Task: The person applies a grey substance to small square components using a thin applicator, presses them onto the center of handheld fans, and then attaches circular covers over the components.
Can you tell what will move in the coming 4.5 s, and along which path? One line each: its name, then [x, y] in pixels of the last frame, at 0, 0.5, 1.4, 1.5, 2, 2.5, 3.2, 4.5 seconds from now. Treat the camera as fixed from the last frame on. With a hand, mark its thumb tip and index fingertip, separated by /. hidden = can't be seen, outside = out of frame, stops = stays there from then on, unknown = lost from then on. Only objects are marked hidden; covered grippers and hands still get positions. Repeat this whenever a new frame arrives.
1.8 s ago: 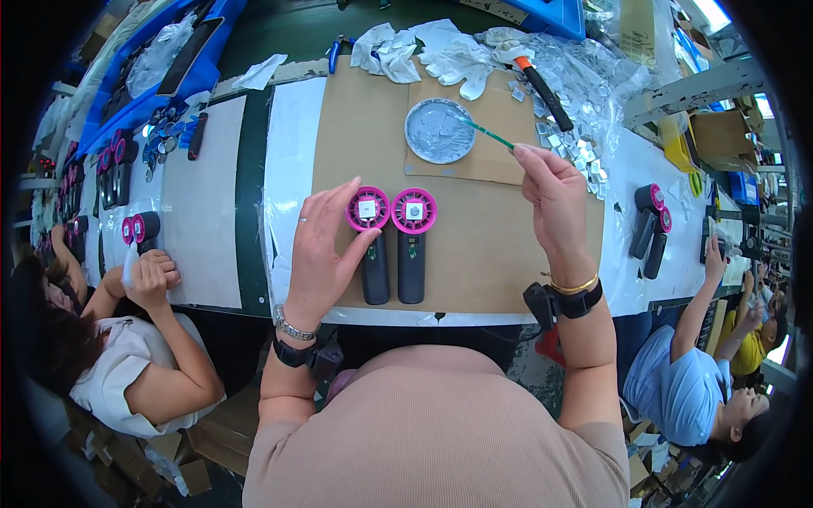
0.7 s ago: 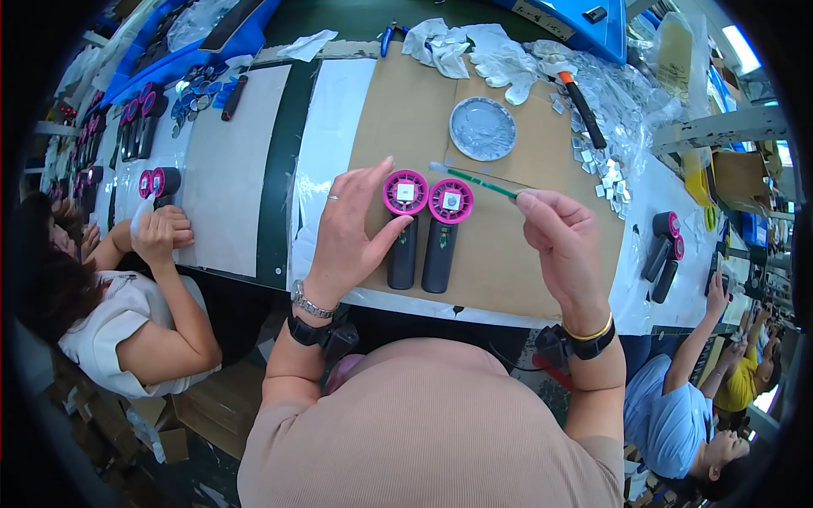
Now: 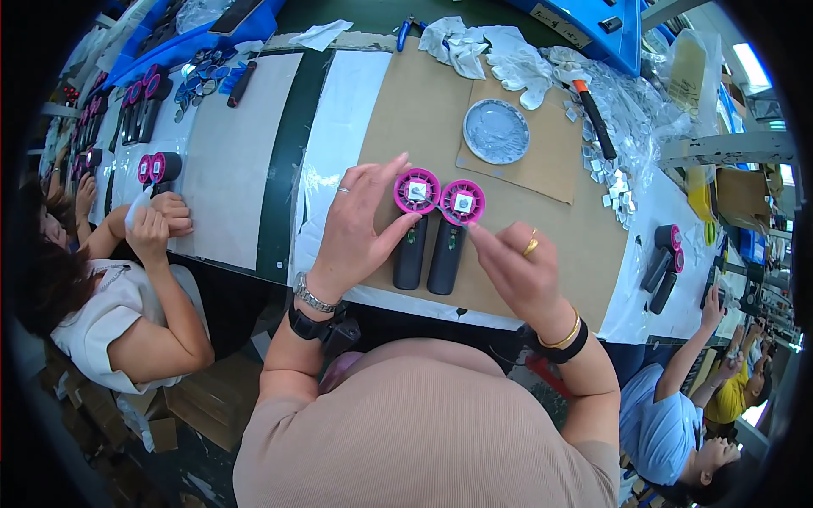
thin green applicator: [447, 211] [441, 221] [461, 210] [472, 201] [526, 147] [540, 158] stops
black and pink handheld fan: [413, 229] [413, 229] [413, 229] [413, 229] [409, 222] [343, 181] [309, 181] [309, 181]
black and pink handheld fan: [452, 236] [452, 236] [452, 236] [452, 236] [451, 231] [381, 184] [343, 173] [343, 173]
black and pink handheld fan: [661, 257] [661, 257] [661, 257] [661, 257] [661, 257] [661, 257] [657, 247] [469, 260]
black and pink handheld fan: [668, 279] [668, 279] [668, 279] [668, 279] [668, 279] [668, 279] [670, 259] [503, 257]
left hand: [412, 218]/[405, 154] [411, 218]/[405, 153] [415, 219]/[408, 157] [417, 220]/[408, 158] [456, 306]/[480, 265] [403, 251]/[404, 197] [399, 243]/[397, 192] [477, 246]/[477, 183]
right hand: [481, 244]/[475, 226] [474, 265]/[462, 246] [490, 236]/[489, 222] [502, 224]/[498, 215] [545, 164]/[537, 161] [616, 235]/[610, 230] [642, 248]/[659, 257] [495, 278]/[520, 221]

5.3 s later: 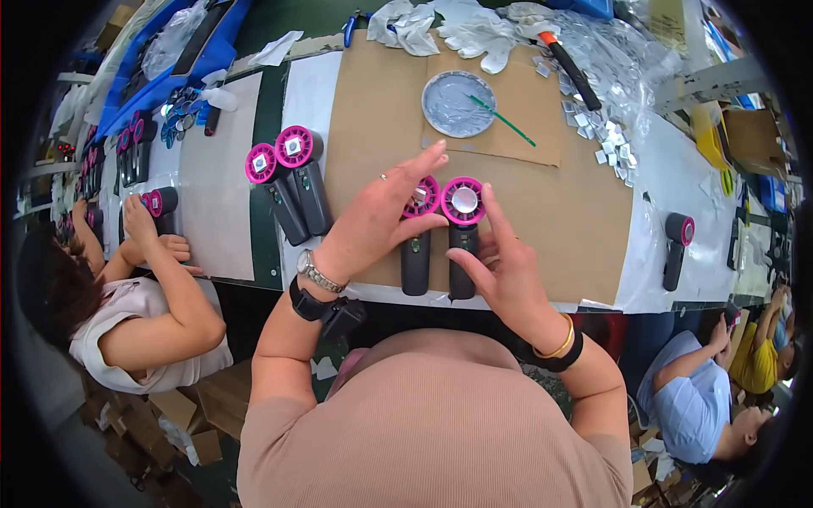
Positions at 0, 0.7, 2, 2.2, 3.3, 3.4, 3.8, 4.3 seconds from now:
thin green applicator: [504, 121] [504, 121] [501, 122] [498, 122] [525, 100] [526, 100] [517, 139] [464, 194]
small white square chip: [418, 197] [413, 198] [414, 208] [415, 213] [415, 205] stops
left hand: [445, 226]/[446, 145] [408, 210]/[409, 192] [410, 218]/[418, 198] [409, 220]/[419, 200] [401, 225]/[415, 204] [401, 225]/[415, 204] [403, 226]/[417, 203] [402, 231]/[415, 210]
right hand: [456, 255]/[488, 184] [525, 152]/[541, 125] [525, 133]/[526, 133] [523, 129]/[523, 131] [568, 124]/[556, 121] [570, 125]/[558, 122] [568, 160]/[552, 158] [514, 209]/[509, 203]

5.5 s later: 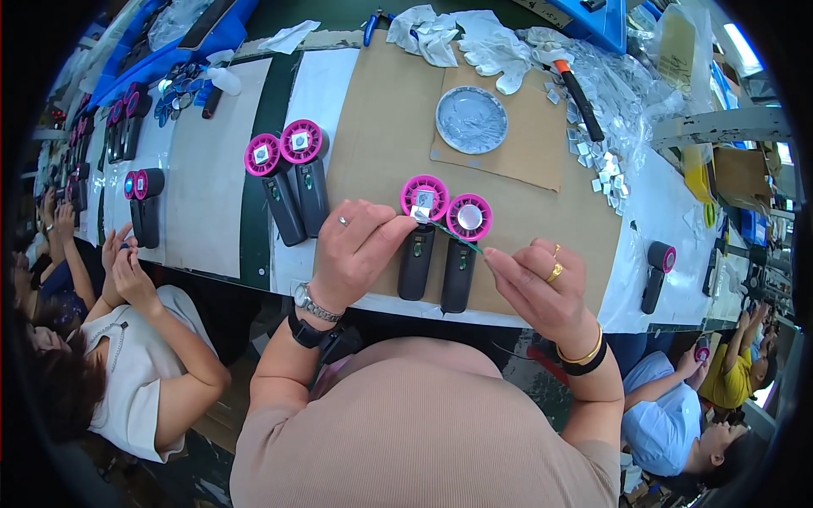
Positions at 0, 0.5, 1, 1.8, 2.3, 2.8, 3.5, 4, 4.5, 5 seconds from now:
thin green applicator: [457, 237] [467, 239] [519, 155] [511, 160] stops
small square metal plate: hidden hidden hidden [587, 156] [453, 186] [426, 196] [427, 201] stops
left hand: [399, 232]/[410, 218] [402, 226]/[408, 215] [412, 231]/[413, 218] [403, 226]/[397, 197] [416, 232]/[409, 164] stops
right hand: [498, 262]/[495, 253] [506, 265]/[503, 258] [538, 174]/[532, 172] [573, 152]/[582, 150] [461, 190]/[466, 183] [428, 193]/[437, 184] [428, 198]/[442, 187] [429, 202]/[445, 193] [430, 204]/[455, 187] [434, 230]/[444, 218]

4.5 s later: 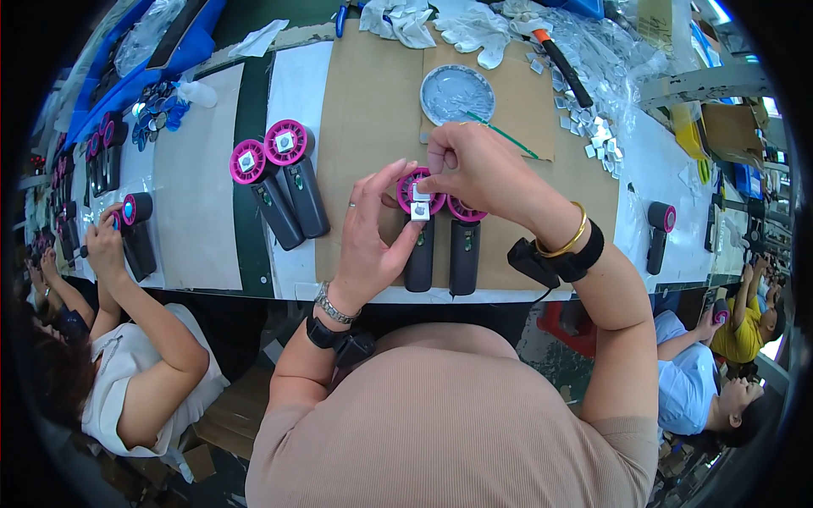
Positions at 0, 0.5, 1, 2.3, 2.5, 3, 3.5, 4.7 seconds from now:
thin green applicator: [504, 136] [504, 136] [504, 136] [504, 136] [504, 136] [504, 136] [493, 128] [498, 117]
black and pink handheld fan: [418, 227] [418, 227] [418, 229] [425, 245] [426, 255] [412, 237] [412, 226] [412, 223]
small white square chip: [419, 211] [418, 208] [418, 192] [428, 265] [429, 277] [410, 227] [417, 183] [417, 183]
right hand: [425, 189]/[449, 170] [432, 216]/[441, 202] [436, 202]/[428, 188] [422, 277]/[426, 200] [424, 283]/[431, 211] [447, 231]/[454, 184] [514, 138]/[519, 137] [526, 126]/[520, 127]

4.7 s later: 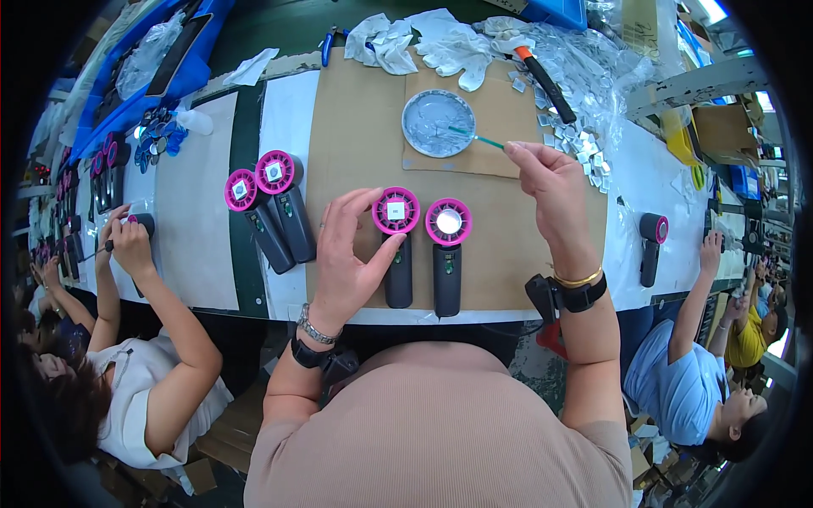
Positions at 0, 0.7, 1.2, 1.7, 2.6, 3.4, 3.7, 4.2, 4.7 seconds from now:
thin green applicator: [480, 138] [501, 141] [439, 210] [430, 228] [440, 218] [481, 142] stops
black and pink handheld fan: [398, 246] [399, 243] [399, 243] [398, 242] hidden [378, 226] [325, 199] stops
black and pink handheld fan: [447, 255] [447, 255] [447, 255] [447, 255] [447, 255] [447, 255] [447, 255] [434, 249] [182, 255]
small white square chip: [396, 211] [396, 211] [396, 211] [396, 211] [396, 211] [381, 192] [316, 166] stops
right hand: [509, 145]/[503, 147] [539, 155]/[526, 153] [478, 218]/[476, 211] [471, 255]/[463, 250] [481, 241]/[480, 228] [508, 150]/[502, 138] [520, 206]/[506, 200] [511, 242]/[495, 245] [643, 250]/[660, 246]

